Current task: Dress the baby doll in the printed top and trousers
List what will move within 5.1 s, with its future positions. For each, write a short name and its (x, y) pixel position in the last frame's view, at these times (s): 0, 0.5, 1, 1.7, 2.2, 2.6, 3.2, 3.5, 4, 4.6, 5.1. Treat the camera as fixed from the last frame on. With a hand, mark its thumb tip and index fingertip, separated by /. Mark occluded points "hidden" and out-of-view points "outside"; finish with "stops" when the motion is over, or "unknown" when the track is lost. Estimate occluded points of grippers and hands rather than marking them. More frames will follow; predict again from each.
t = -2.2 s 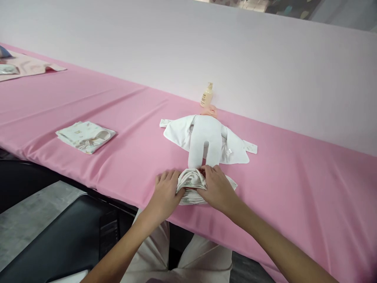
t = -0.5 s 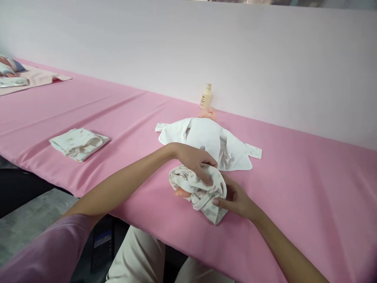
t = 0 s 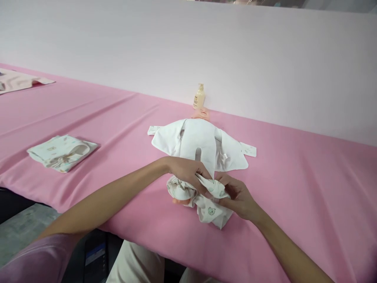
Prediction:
printed baby trousers: (201, 197) (202, 192) (201, 197) (204, 196) (205, 187) (206, 189) (207, 191) (200, 194) (204, 195) (204, 190) (206, 187)
left hand: (205, 202)/(202, 195) (208, 171)/(212, 165) (201, 187)/(204, 179) (205, 186)/(209, 184) (202, 183)/(206, 185) (199, 196)/(201, 194) (196, 202)/(195, 195) (204, 184)/(210, 181) (194, 202)/(198, 197) (194, 201)/(193, 194) (206, 195)/(206, 190)
right hand: (213, 199)/(218, 193) (217, 194)/(212, 185) (209, 205)/(213, 199) (213, 214)/(216, 208) (216, 188)/(217, 194) (228, 172)/(213, 176) (227, 181)/(213, 187) (215, 217)/(210, 208) (217, 225)/(202, 202) (232, 223)/(204, 194) (213, 181)/(214, 172)

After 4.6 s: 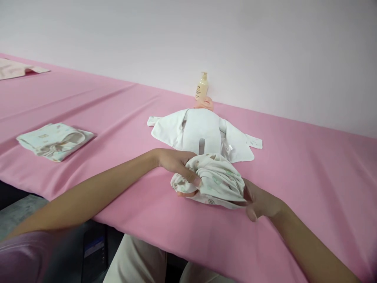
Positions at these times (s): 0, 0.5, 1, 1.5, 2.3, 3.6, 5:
printed baby trousers: (210, 180) (211, 177) (222, 200) (216, 199) (208, 178) (199, 167) (199, 159)
left hand: (199, 191)/(198, 185) (213, 185)/(211, 180) (213, 195)/(211, 181) (201, 194)/(209, 184) (201, 175)/(196, 161) (175, 142)/(181, 155) (184, 123)/(185, 133)
right hand: (244, 215)/(209, 185) (220, 170)/(220, 162) (230, 202)/(229, 198) (218, 195)/(212, 189) (224, 180)/(216, 168) unknown

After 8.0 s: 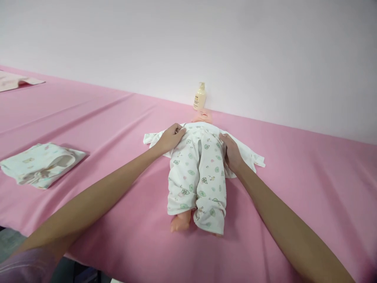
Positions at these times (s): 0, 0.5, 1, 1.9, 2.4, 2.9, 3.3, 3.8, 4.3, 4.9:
printed baby trousers: (198, 175) (199, 174) (199, 171) (195, 184) (199, 175) (198, 189) (195, 185) (192, 189) (196, 181) (197, 180)
left hand: (186, 129)/(182, 133) (183, 130)/(183, 129) (166, 221)/(164, 214) (164, 247)/(162, 238) (196, 225)/(196, 221) (188, 251)/(190, 243) (154, 234)/(153, 231) (141, 253)/(143, 257) (186, 133)/(184, 131) (193, 125)/(188, 127)
right hand: (220, 132)/(225, 143) (222, 135)/(225, 132) (199, 215)/(195, 214) (222, 234)/(223, 231) (220, 235)/(222, 238) (237, 259)/(243, 267) (193, 242)/(194, 242) (186, 262)/(189, 268) (218, 133)/(219, 132) (218, 130)/(218, 137)

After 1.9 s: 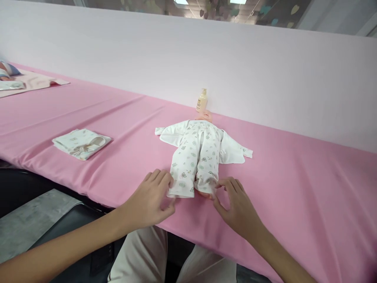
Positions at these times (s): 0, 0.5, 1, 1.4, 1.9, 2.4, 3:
left hand: (173, 197)/(172, 191) (195, 190)/(196, 187) (190, 202)/(192, 196) (166, 193)/(165, 190) (157, 202)/(159, 202) (191, 126)/(189, 125) (196, 121)/(192, 123)
right hand: (214, 193)/(215, 189) (213, 197)/(214, 197) (223, 209)/(227, 210) (193, 197)/(195, 196) (188, 206)/(190, 208) (216, 128)/(217, 127) (216, 126)/(216, 132)

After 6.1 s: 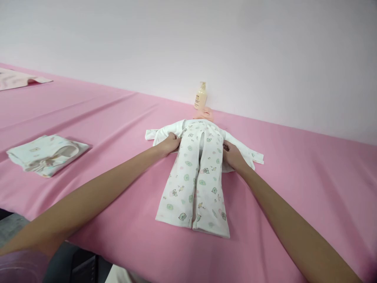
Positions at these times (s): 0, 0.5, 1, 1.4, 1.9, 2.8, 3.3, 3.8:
right hand: (216, 147)/(218, 149) (217, 147)/(221, 147) (224, 140)/(226, 145) (223, 138)/(225, 143) (218, 152)/(216, 147) (215, 151)/(214, 151) (221, 148)/(221, 147) (222, 146)/(221, 143)

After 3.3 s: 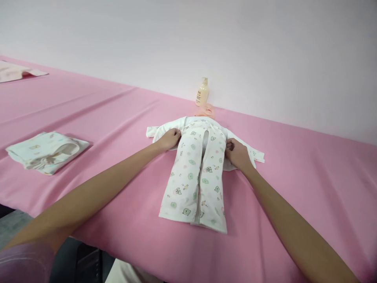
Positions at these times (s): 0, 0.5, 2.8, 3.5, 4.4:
left hand: (183, 134)/(180, 138) (182, 128)/(183, 131) (192, 141)/(192, 132) (185, 131)/(183, 131) (176, 159)/(173, 162)
right hand: (223, 147)/(223, 145) (224, 145)/(223, 142) (216, 146)/(219, 141) (223, 138)/(224, 136) (225, 172)/(224, 172)

